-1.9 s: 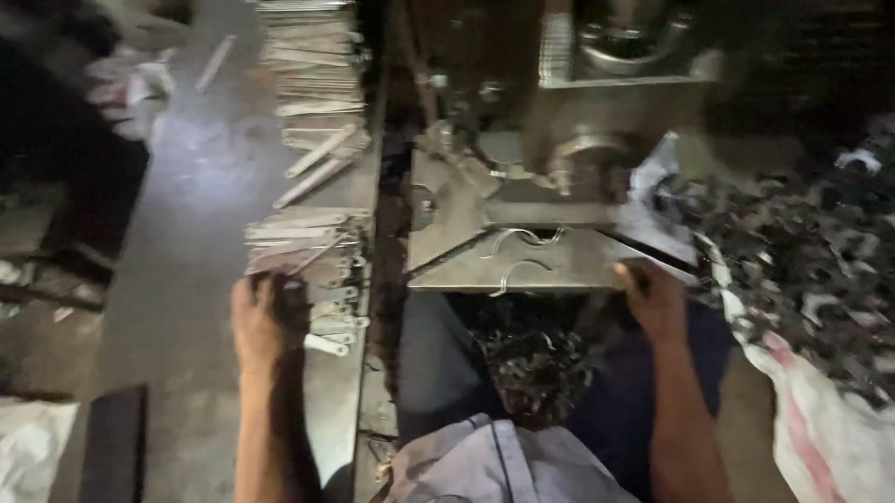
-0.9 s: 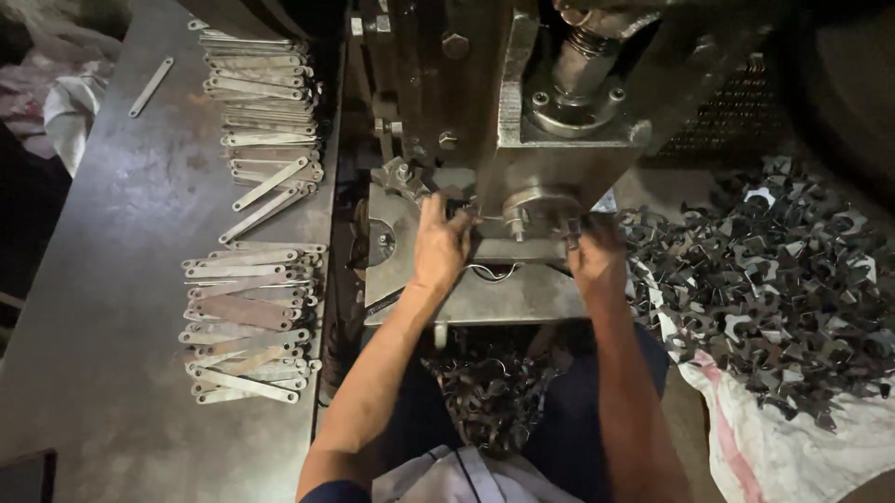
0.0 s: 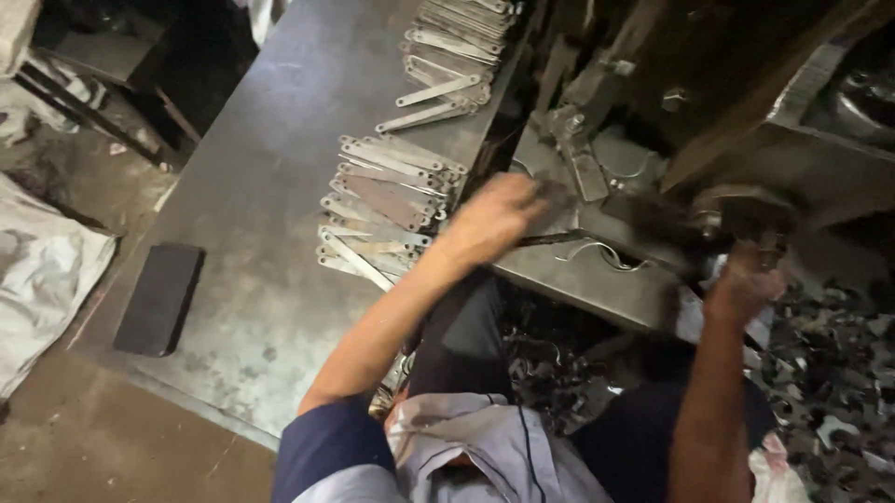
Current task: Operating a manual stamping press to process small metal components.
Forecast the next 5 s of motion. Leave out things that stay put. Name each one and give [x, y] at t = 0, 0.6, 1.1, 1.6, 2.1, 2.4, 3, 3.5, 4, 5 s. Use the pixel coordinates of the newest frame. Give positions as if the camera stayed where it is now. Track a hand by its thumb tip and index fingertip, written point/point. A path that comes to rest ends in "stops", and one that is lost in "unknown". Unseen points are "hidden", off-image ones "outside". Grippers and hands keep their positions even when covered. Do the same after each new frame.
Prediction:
flat metal strip with end holes: hidden [380, 177] [372, 171] [583, 242] [646, 223] [668, 210] [647, 203] [634, 215] [626, 219] [641, 201]
left hand: [522, 217]/[541, 194] [341, 182]/[338, 169] [328, 147]/[336, 156] [565, 220]/[566, 215] [608, 210]/[613, 197] [608, 217]/[622, 197] [525, 230]/[544, 206] [604, 218]/[620, 194] [603, 215]/[610, 197] [584, 218]/[606, 192]
right hand: [744, 249]/[767, 230] [690, 305]/[699, 303] [690, 311]/[692, 305] [621, 242]/[641, 236] [714, 251]/[756, 238] [740, 244]/[760, 242] [723, 241]/[736, 236] [696, 246]/[734, 240] [693, 249]/[726, 248] [705, 228]/[736, 217]

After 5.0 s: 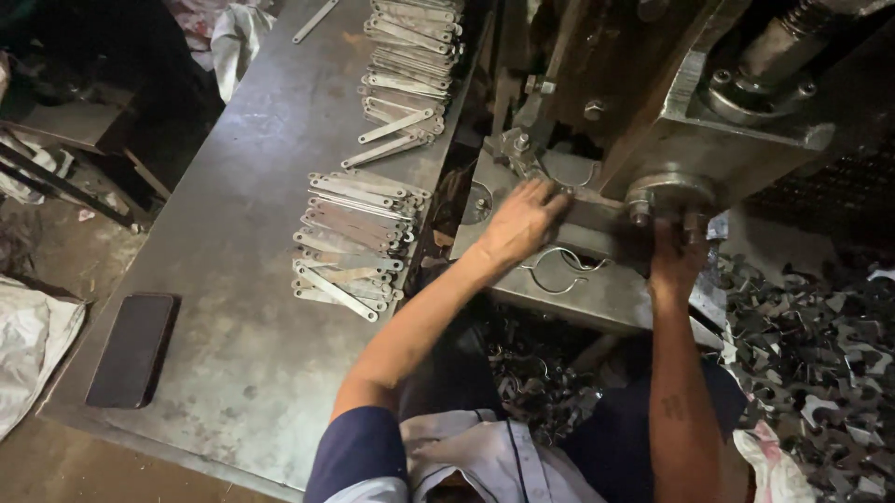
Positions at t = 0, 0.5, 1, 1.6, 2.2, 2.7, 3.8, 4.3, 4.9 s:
flat metal strip with end holes: [366, 183] [369, 180] [361, 172] [539, 256] [603, 205] hidden hidden hidden hidden
flat metal strip with end holes: hidden hidden hidden hidden hidden [344, 184] [623, 225] [614, 206] hidden
left hand: [549, 219]/[565, 193] [317, 179]/[326, 162] [313, 172]/[312, 173] [512, 222]/[521, 212] [572, 201]/[568, 193] [311, 174]/[315, 160] [571, 204]/[578, 196] [569, 218]/[578, 200] [299, 183]/[303, 189]
right hand: [659, 220]/[685, 208] [688, 277]/[705, 270] [639, 312]/[653, 297] [582, 245]/[610, 221] [691, 221]/[701, 211] [656, 292]/[664, 285] [663, 257]/[653, 258] [684, 235]/[691, 222] [641, 302]/[650, 295]

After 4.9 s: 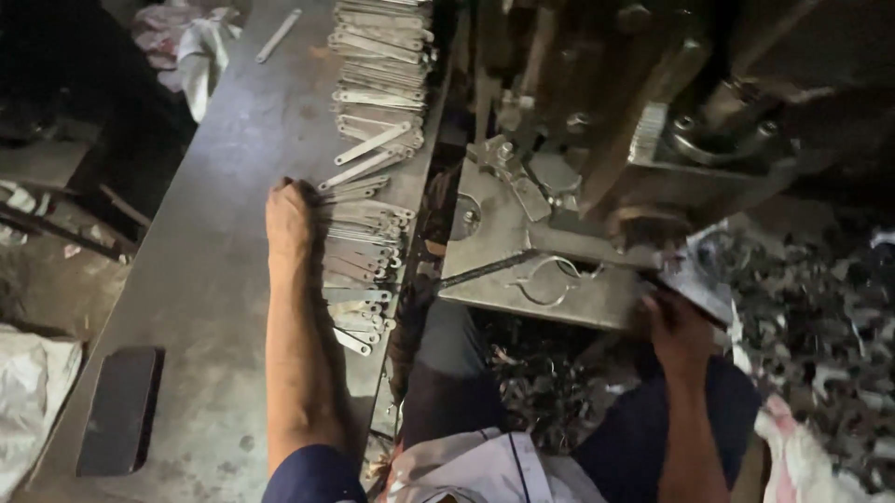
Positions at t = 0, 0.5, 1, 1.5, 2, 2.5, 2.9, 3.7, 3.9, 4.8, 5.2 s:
flat metal strip with end holes: [350, 200] [452, 192] [636, 222] hidden hidden hidden hidden hidden hidden hidden hidden
flat metal strip with end holes: hidden hidden [360, 173] [360, 173] [345, 186] [540, 241] [619, 216] hidden hidden hidden hidden
flat metal strip with end holes: hidden hidden [353, 181] [353, 181] [353, 181] [353, 181] [353, 181] [345, 181] [341, 173] [625, 225] hidden
left hand: [306, 189]/[311, 194] [424, 198]/[436, 175] [577, 200]/[587, 192] [513, 213]/[528, 189] [308, 187]/[307, 187] [514, 214]/[527, 199] [587, 215]/[594, 200] [299, 186]/[299, 177] [292, 178]/[294, 178] [589, 225]/[596, 206] [552, 235]/[564, 211]
right hand: [650, 300]/[659, 293] [613, 282]/[621, 268] [680, 254]/[670, 253] [705, 265]/[709, 244] [675, 293]/[683, 292] [602, 248]/[622, 230] [692, 248]/[710, 237] [680, 309]/[686, 303] [670, 299]/[678, 293] [689, 252]/[719, 249] [712, 261]/[720, 248]

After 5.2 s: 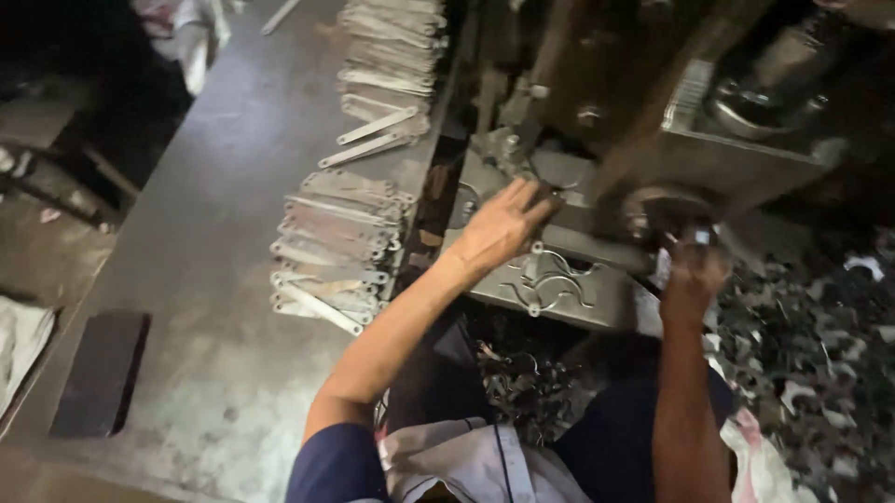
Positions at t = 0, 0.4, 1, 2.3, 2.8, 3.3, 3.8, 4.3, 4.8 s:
flat metal strip with end holes: hidden [342, 181] [358, 161] hidden hidden hidden hidden hidden hidden
flat metal strip with end holes: hidden hidden hidden hidden [338, 174] [424, 173] [588, 208] [596, 202] hidden
left hand: [523, 226]/[535, 202] [299, 187]/[304, 180] [324, 153]/[330, 145] [358, 181]/[361, 171] [296, 165]/[296, 171] [402, 182]/[416, 155] [542, 194]/[553, 186] [544, 215]/[555, 191] [276, 184]/[285, 177]
right hand: [674, 252]/[682, 240] [655, 305]/[655, 300] [620, 290]/[627, 283] [660, 292]/[664, 285] [642, 284]/[647, 280] [585, 258]/[600, 239] [652, 239]/[654, 233] [671, 245]/[690, 230] [642, 291]/[649, 285]

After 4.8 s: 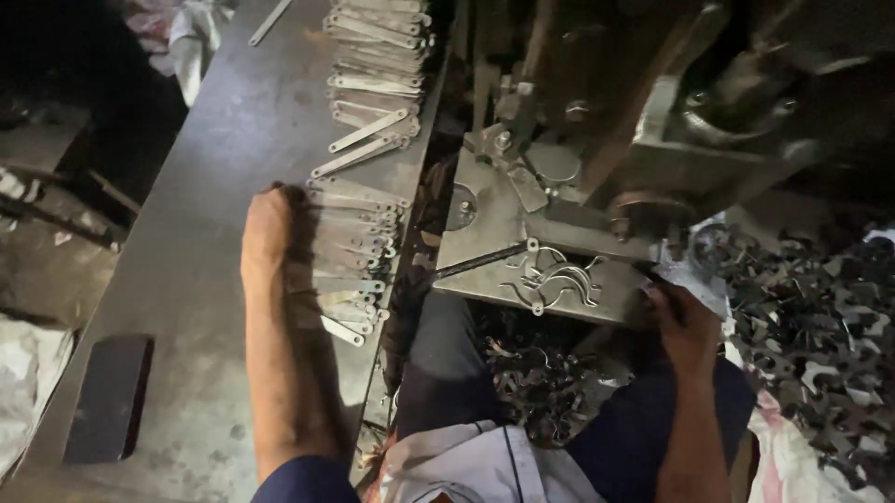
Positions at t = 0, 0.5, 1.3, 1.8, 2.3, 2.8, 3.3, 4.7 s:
flat metal strip with end holes: [341, 207] [362, 179] [583, 214] [591, 214] [581, 210] [583, 198] hidden hidden
flat metal strip with end holes: hidden hidden hidden hidden hidden hidden [333, 208] [563, 204]
left hand: [287, 193]/[295, 185] [318, 171]/[325, 164] [537, 207]/[551, 193] [553, 216]/[559, 201] [550, 214]/[552, 201] [511, 225]/[531, 195] [288, 199]/[295, 184] [532, 200]/[536, 193]
right hand: [658, 292]/[665, 285] [632, 296]/[636, 289] [665, 229]/[664, 221] [673, 236]/[684, 222] [647, 232]/[680, 217] [663, 233]/[692, 210] [680, 308]/[678, 308] [621, 250]/[609, 243]

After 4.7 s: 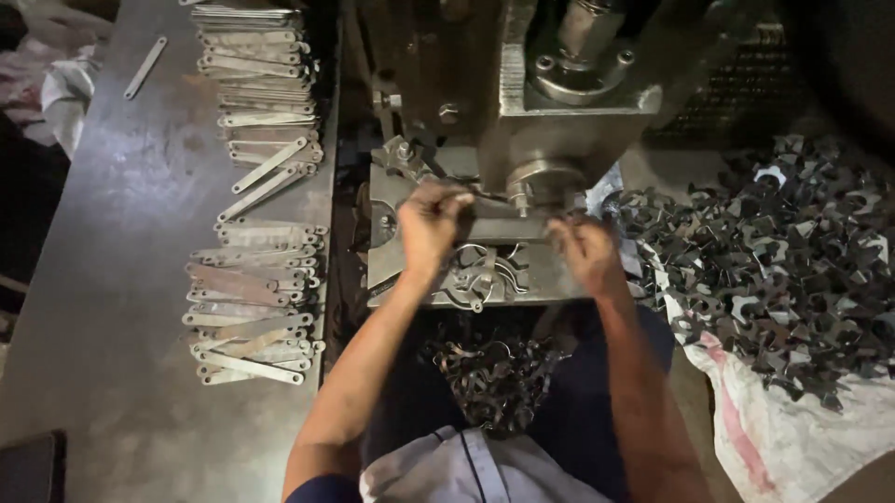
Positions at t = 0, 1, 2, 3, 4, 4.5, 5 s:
flat metal strip with end holes: hidden [280, 224] [515, 228] hidden hidden hidden hidden
flat metal strip with end holes: hidden hidden hidden [282, 235] [496, 243] [518, 204] hidden
left hand: [463, 200]/[465, 193] [237, 230]/[240, 222] [472, 203]/[474, 195] [254, 246]/[254, 234] [458, 215]/[458, 207] [493, 207]/[487, 196] [272, 266]/[267, 243]
right hand: [555, 232]/[544, 227] [591, 271]/[598, 263] [555, 234]/[549, 226] [598, 274]/[600, 266] [531, 237]/[544, 235] [607, 208]/[614, 205] [603, 266]/[606, 259]

